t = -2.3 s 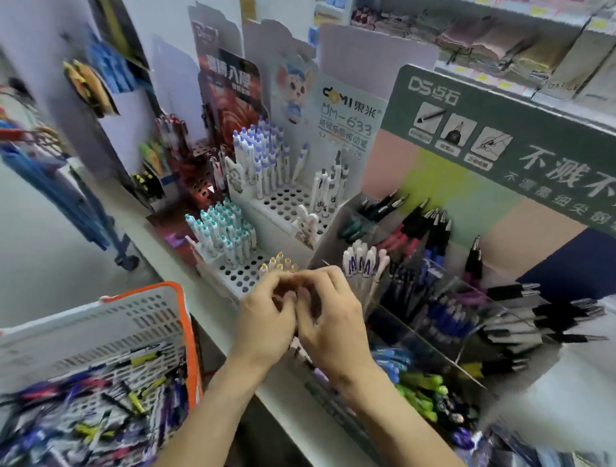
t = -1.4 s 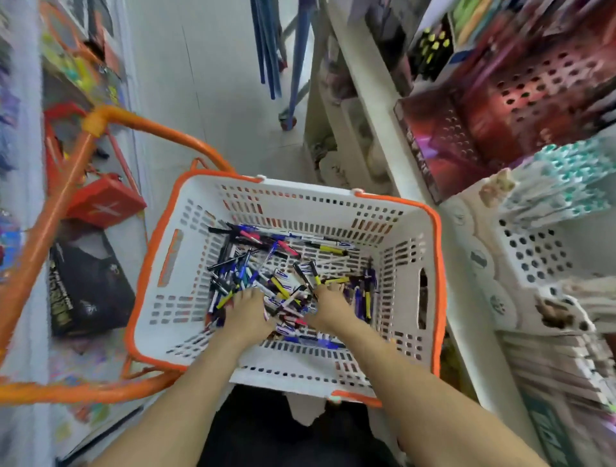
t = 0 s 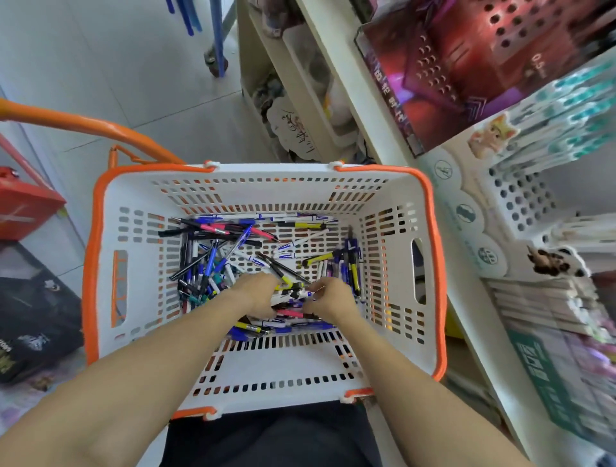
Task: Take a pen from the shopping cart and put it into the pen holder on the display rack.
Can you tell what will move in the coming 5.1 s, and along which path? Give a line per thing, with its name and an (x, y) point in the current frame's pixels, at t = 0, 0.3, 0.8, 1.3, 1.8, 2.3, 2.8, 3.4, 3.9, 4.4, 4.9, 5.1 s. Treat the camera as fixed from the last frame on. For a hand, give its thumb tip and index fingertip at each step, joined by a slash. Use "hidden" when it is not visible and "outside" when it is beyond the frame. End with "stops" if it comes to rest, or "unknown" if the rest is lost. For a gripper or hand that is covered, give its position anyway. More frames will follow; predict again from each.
bunch of assorted pens: (289, 297) (299, 268) (297, 296) (295, 300) (297, 305) (293, 318) (339, 329) outside outside outside outside outside
left hand: (277, 313)/(277, 286) (322, 281)/(308, 278) (318, 309)/(322, 298) (302, 296)/(309, 287) (305, 299)/(308, 306) (310, 334)/(308, 333) (351, 339)/(354, 339) outside outside outside outside outside
right hand: (304, 306)/(311, 292) (320, 260)/(323, 249) (290, 267)/(296, 239) (285, 273)/(297, 233) (285, 277)/(295, 243) (280, 298)/(291, 259) (330, 298)/(328, 274) outside outside outside outside outside

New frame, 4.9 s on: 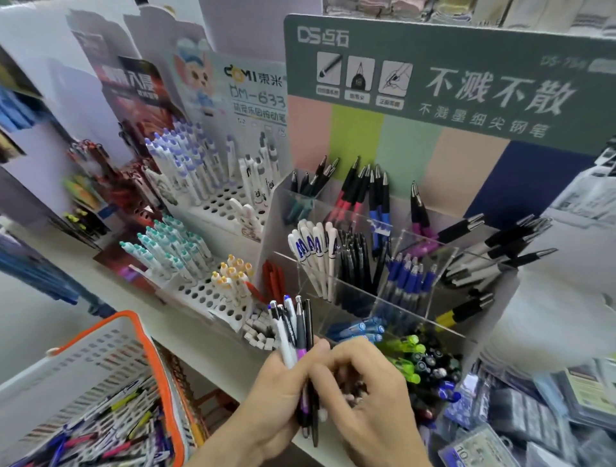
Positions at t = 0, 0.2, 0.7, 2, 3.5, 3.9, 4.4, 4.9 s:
bunch of assorted pens: (298, 361) (299, 368) (303, 363) (275, 346) (251, 371) (261, 385) (275, 402) (266, 390)
purple pen with black grip: (303, 371) (302, 365) (303, 369) (279, 374) (253, 395) (253, 403) (270, 401) (264, 405)
white pen with blue clip: hidden hidden hidden hidden (264, 361) (278, 376) (302, 398) (300, 363)
yellow pen with black grip: hidden hidden hidden hidden hidden hidden (292, 379) (278, 374)
left hand: (332, 348)/(333, 356) (336, 360)/(340, 375) (337, 361)/(335, 374) (305, 331)/(313, 335) (274, 348)/(294, 351) (288, 366)/(300, 365) (310, 381)/(323, 381) (274, 360)/(312, 367)
right hand: (314, 362)/(325, 374) (315, 349)/(328, 331) (329, 329)/(332, 321) (280, 395)/(294, 394) (282, 421)/(259, 413) (292, 371)/(297, 355) (306, 357)/(310, 348) (308, 382)/(310, 383)

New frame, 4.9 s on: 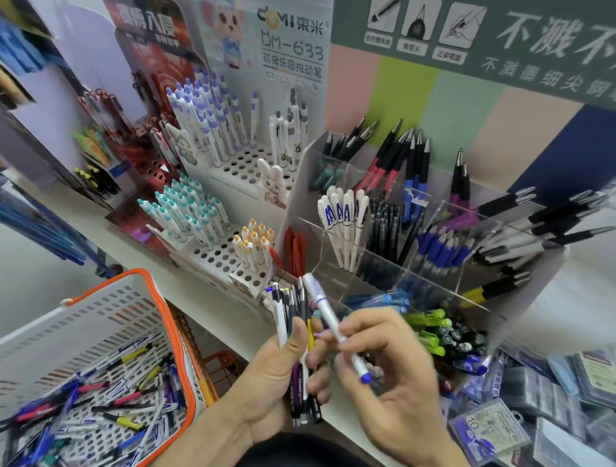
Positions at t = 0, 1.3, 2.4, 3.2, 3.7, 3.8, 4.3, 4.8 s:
bunch of assorted pens: (297, 351) (322, 390) (315, 369) (295, 364) (311, 391) (311, 394) (318, 392) (289, 358)
purple pen with black grip: (295, 366) hidden (302, 377) (301, 390) (299, 399) (301, 402) (304, 408) (284, 365)
yellow pen with black grip: (310, 337) (348, 340) (389, 254) (293, 378) (309, 408) (309, 413) (312, 415) (294, 364)
white pen with black grip: hidden hidden hidden hidden (316, 368) (317, 364) (356, 303) (304, 356)
left hand: (311, 322)/(340, 333) (357, 396)/(366, 392) (343, 355)/(365, 354) (331, 341)/(340, 339) (347, 383)/(363, 376) (350, 381)/(357, 386) (346, 375)/(361, 385) (294, 326)/(329, 330)
right hand: (341, 346)/(346, 347) (339, 324)/(339, 318) (430, 241)/(404, 232) (316, 345)/(315, 333) (317, 331)/(298, 316) (318, 330)/(304, 320) (376, 258)/(375, 259) (301, 374)/(319, 377)

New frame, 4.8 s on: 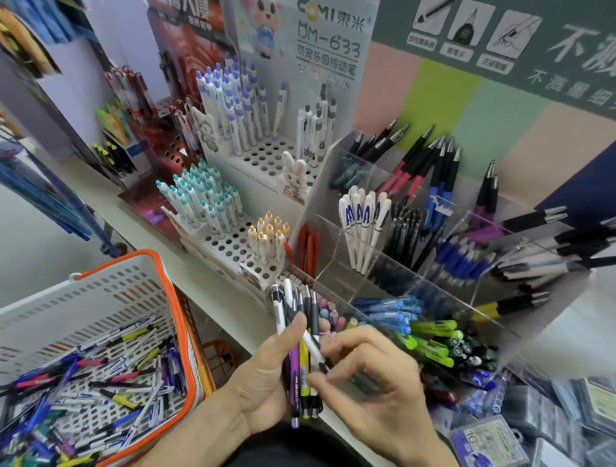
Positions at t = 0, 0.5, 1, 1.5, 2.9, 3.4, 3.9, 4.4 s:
bunch of assorted pens: (299, 354) (321, 366) (328, 380) (306, 354) (338, 399) (307, 383) (318, 383) (332, 397)
purple pen with black grip: (294, 361) (297, 362) (300, 364) (303, 365) hidden (299, 393) hidden hidden
white pen with blue clip: hidden hidden hidden hidden hidden hidden (310, 378) (336, 369)
white pen with blue clip: hidden hidden hidden (290, 332) (357, 336) (328, 342) (317, 373) (316, 399)
yellow pen with black grip: (304, 361) (321, 384) (323, 404) (312, 360) (325, 439) (316, 387) (327, 393) (343, 410)
white pen with black grip: (316, 354) (322, 318) (325, 335) (337, 305) hidden hidden (338, 389) (363, 405)
left hand: (310, 323)/(339, 330) (355, 348)/(363, 357) (365, 375)/(369, 370) (326, 330)/(349, 339) (377, 407)/(376, 404) (315, 348)/(361, 351) (344, 360)/(361, 353) (350, 370)/(374, 360)
right hand: (311, 371)/(329, 376) (338, 319)/(346, 292) (329, 294)/(330, 290) (348, 337)/(359, 325) (378, 284)/(368, 286) (331, 392)/(328, 377) (346, 363)/(343, 344) (344, 352)/(332, 337)

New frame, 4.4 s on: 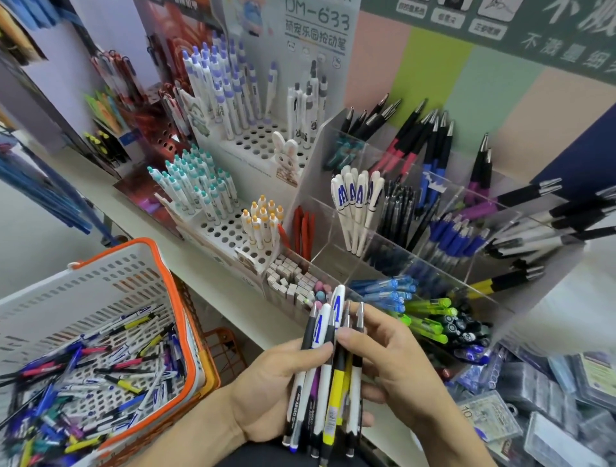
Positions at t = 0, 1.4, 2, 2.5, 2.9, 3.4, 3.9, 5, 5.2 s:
bunch of assorted pens: (325, 374) (349, 376) (412, 318) (434, 307) (430, 304) (416, 305) (427, 332) (428, 339) (426, 341)
white pen with blue clip: (329, 347) (356, 351) (415, 293) (436, 284) (434, 282) (426, 280) (436, 312) (434, 321) (434, 324)
white pen with blue clip: (309, 376) (338, 376) (402, 322) (424, 314) (421, 311) (405, 310) (417, 331) (415, 336) (414, 339)
yellow pen with black grip: (336, 385) (359, 393) (432, 340) (454, 330) (452, 329) (436, 335) (440, 358) (447, 366) (447, 369)
yellow pen with black grip: hidden (364, 372) (428, 315) (447, 311) (445, 308) (435, 308) (534, 294) (514, 281) (514, 281)
white pen with black grip: (355, 380) (430, 331) outside (563, 234) (550, 225) (544, 212) stops
left hand: (342, 347)/(367, 338) (388, 360)/(380, 358) (446, 298)/(451, 317) (464, 292)/(484, 303) (466, 288)/(483, 294) (458, 300)/(472, 311) (482, 327)/(470, 322) (481, 349)/(472, 328) (475, 351)/(472, 326)
right hand: (337, 331)/(325, 316) (465, 320)/(476, 292) outside (610, 204)/outside (581, 209)/outside (482, 251)/(479, 243) (597, 275)/(598, 264) (485, 298)/(490, 294) (463, 312)/(467, 291)

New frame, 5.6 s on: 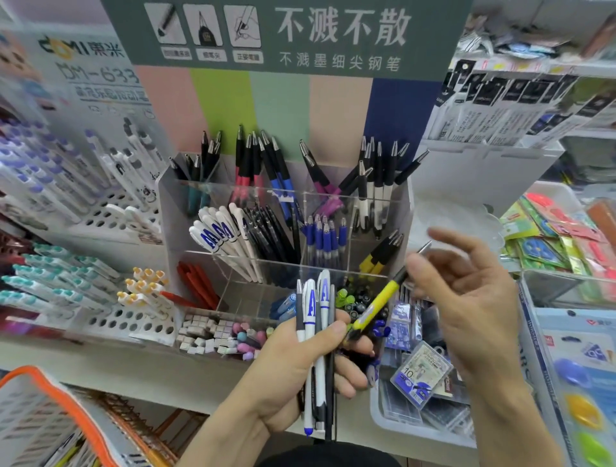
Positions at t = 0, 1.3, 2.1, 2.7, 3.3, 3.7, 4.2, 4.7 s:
bunch of assorted pens: (316, 354) (315, 377) (255, 381) (252, 384) (247, 408) (240, 403) (238, 396) (258, 388)
purple pen with black grip: hidden hidden hidden hidden hidden hidden (228, 391) (252, 384)
white pen with blue clip: (322, 337) (335, 349) (239, 227) (224, 252) stops
white pen with blue clip: (309, 354) (308, 383) (251, 380) (251, 383) (260, 300) (234, 234) (241, 247) (241, 247)
yellow pen with black grip: (385, 294) (381, 254) stops
left hand: (347, 325)/(350, 320) (351, 357)/(366, 354) (281, 341)/(294, 358) (277, 350)/(286, 362) (276, 363)/(298, 356) (260, 354)/(285, 353) (256, 350)/(274, 347) (268, 340)/(295, 350)
right hand: (415, 260)/(426, 234) (346, 308)/(345, 282) (246, 209)/(255, 189) (258, 266)/(257, 265) (278, 252)/(286, 240) (229, 202)/(234, 195) (232, 238)/(227, 230) (273, 315)/(270, 301)

